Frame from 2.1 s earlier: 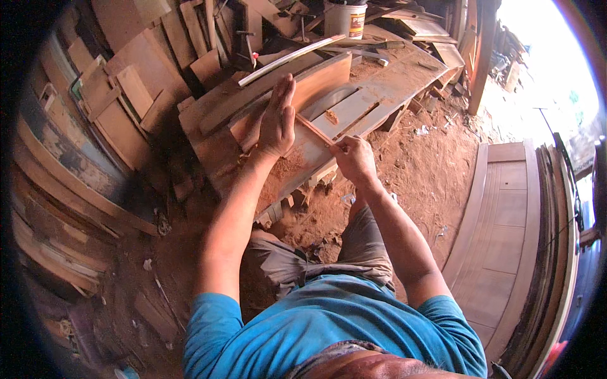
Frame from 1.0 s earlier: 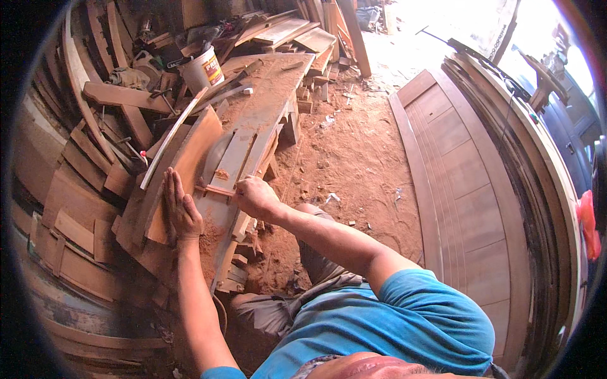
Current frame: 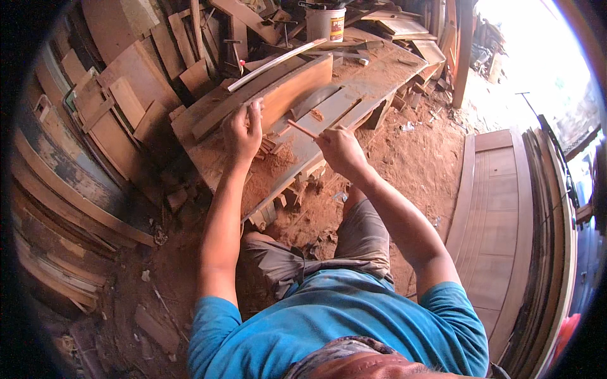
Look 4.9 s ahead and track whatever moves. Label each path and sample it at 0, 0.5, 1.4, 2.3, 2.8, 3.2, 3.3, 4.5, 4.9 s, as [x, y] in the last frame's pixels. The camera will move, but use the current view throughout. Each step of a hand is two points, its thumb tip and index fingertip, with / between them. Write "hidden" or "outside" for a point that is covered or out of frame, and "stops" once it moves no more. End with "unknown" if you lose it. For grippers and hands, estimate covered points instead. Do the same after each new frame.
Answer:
long thin wooden strip: [305, 131] [295, 97] [295, 121] [315, 157] [319, 174] [317, 179] [318, 179] [327, 151] [302, 144]
left hand: [256, 104]/[261, 100] [258, 124]/[255, 123] [281, 146]/[290, 148] [303, 150]/[305, 147] [294, 153]/[289, 140] [295, 154]/[293, 144] [296, 154]/[294, 144] [329, 146]/[333, 146] [302, 140]/[310, 143]
right hand: [320, 142]/[325, 147] [317, 95]/[318, 91] [316, 133]/[316, 130] [338, 181]/[332, 173] [341, 194]/[335, 194] [337, 200]/[331, 199] [337, 200]/[331, 199] [350, 182]/[347, 172] [328, 166]/[327, 158]

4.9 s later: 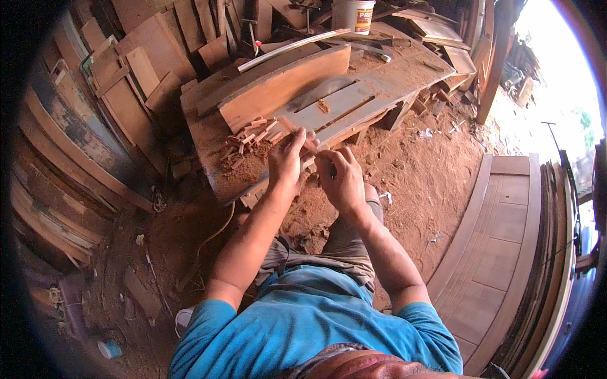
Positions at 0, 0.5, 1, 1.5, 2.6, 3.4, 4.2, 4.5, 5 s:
long thin wooden strip: [300, 135] [300, 121] [299, 117] [299, 117] [299, 113] [302, 112] [306, 113] [302, 121] [289, 135]
left hand: [301, 131]/[310, 135] [234, 115]/[238, 93] [277, 99]/[266, 70] [275, 100]/[266, 73] [283, 106]/[279, 78] [290, 105]/[284, 78] [288, 103]/[283, 77] [249, 95]/[256, 72] [286, 131]/[292, 134]
right hand: [323, 162]/[324, 154] [314, 135]/[318, 134] [314, 132]/[318, 135] [310, 127]/[320, 127] [310, 130]/[314, 125] [312, 128]/[315, 123] [309, 121]/[315, 119] [310, 134]/[311, 128] [298, 142]/[295, 131]

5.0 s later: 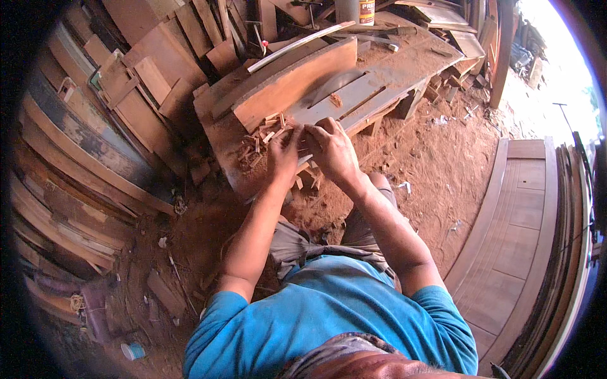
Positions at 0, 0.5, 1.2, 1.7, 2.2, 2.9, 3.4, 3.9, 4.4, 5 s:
long thin wooden strip: [303, 131] [319, 148] [316, 146] [317, 150] [318, 152] [317, 152] [312, 145] [320, 124] [315, 111] [315, 110]
short thin wooden strip: hidden [305, 125] [308, 109] [312, 106] [314, 105] [319, 108] hidden hidden hidden hidden
left hand: [299, 128]/[305, 130] [306, 127]/[312, 132] [295, 127]/[295, 136] [295, 129]/[293, 144] [294, 130]/[295, 138] [293, 131]/[297, 134] [289, 131]/[295, 130] [265, 106]/[267, 92] [282, 99]/[273, 78] [280, 99]/[272, 79]
right hand: [312, 138]/[309, 126] [324, 145]/[320, 144] [320, 116]/[323, 116] [323, 113]/[326, 114] [326, 112]/[328, 114] [322, 108]/[331, 112] [312, 123]/[316, 122] [339, 136]/[339, 132] [332, 122]/[336, 122] [329, 119]/[331, 120]

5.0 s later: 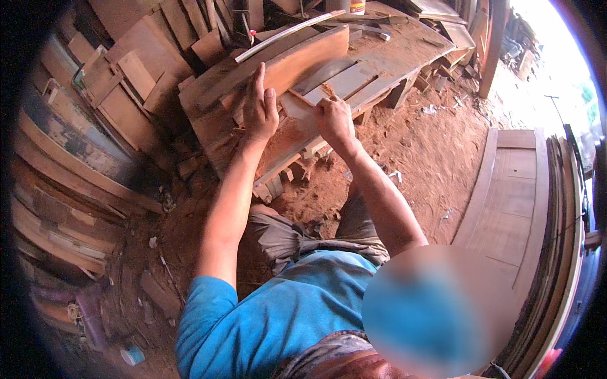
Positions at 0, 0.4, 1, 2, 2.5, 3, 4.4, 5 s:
long thin wooden strip: [304, 99] [304, 98] [305, 99] [304, 101] [304, 97] [301, 99] [309, 97] [313, 112]
left hand: [270, 89]/[261, 68] [270, 90]/[262, 66] [270, 90]/[261, 65] [270, 88]/[262, 63] [270, 88]/[263, 64] [269, 88]/[263, 65] [270, 88]/[262, 64] [297, 109]/[292, 97]
right hand: [319, 109]/[321, 110] [319, 112]/[321, 112] [319, 110]/[321, 112] [314, 113]/[313, 104] [316, 108]/[317, 106] [314, 105]/[316, 105] [317, 99]/[318, 102] [326, 118]/[318, 125]

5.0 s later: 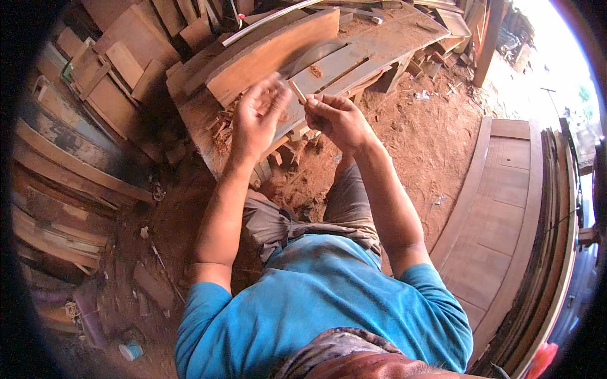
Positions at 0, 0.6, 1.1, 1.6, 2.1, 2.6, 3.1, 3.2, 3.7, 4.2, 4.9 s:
long thin wooden strip: [299, 93] [301, 143] [287, 199] hidden hidden hidden hidden hidden hidden hidden hidden
left hand: [281, 89]/[277, 77] [306, 147]/[302, 142] [288, 200]/[283, 199] [220, 218]/[232, 223] [247, 375]/[260, 361] [216, 283]/[223, 263] [249, 274]/[252, 271] [253, 276]/[255, 274] [247, 261]/[246, 260] [248, 224]/[245, 227] [236, 265]/[238, 262]
right hand: [312, 98]/[304, 106] [319, 155]/[316, 151] [295, 200]/[300, 198] [276, 210]/[277, 205] [291, 211]/[290, 207] [303, 159]/[308, 153] [312, 131]/[325, 133] [314, 129]/[327, 132] [317, 144]/[332, 149] [319, 171]/[335, 173] [277, 208]/[285, 204]

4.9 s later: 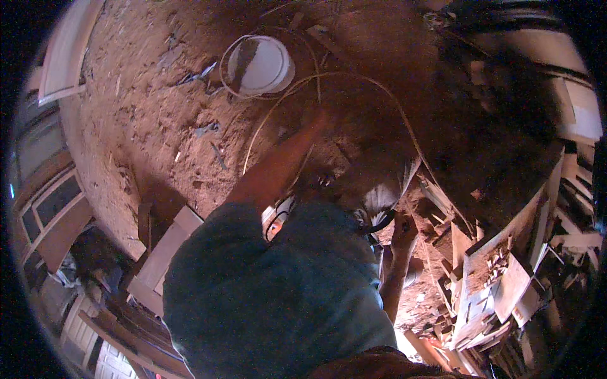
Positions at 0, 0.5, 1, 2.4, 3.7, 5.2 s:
yellow power cord: [337, 74] [337, 74] [337, 74] [337, 74] [337, 74] [309, 95]
white power socket block: [268, 214] [268, 214] hidden hidden [256, 214] [268, 232]
left hand: [327, 107]/[327, 103] [234, 174]/[227, 178] [286, 93]/[270, 89] [297, 156]/[294, 152] [264, 194]/[265, 191] [277, 222]/[281, 217]
right hand: [398, 216]/[398, 223] [389, 201]/[392, 204] [388, 217]/[391, 220] [358, 186]/[366, 178] [352, 185]/[358, 180] [274, 244]/[277, 238]

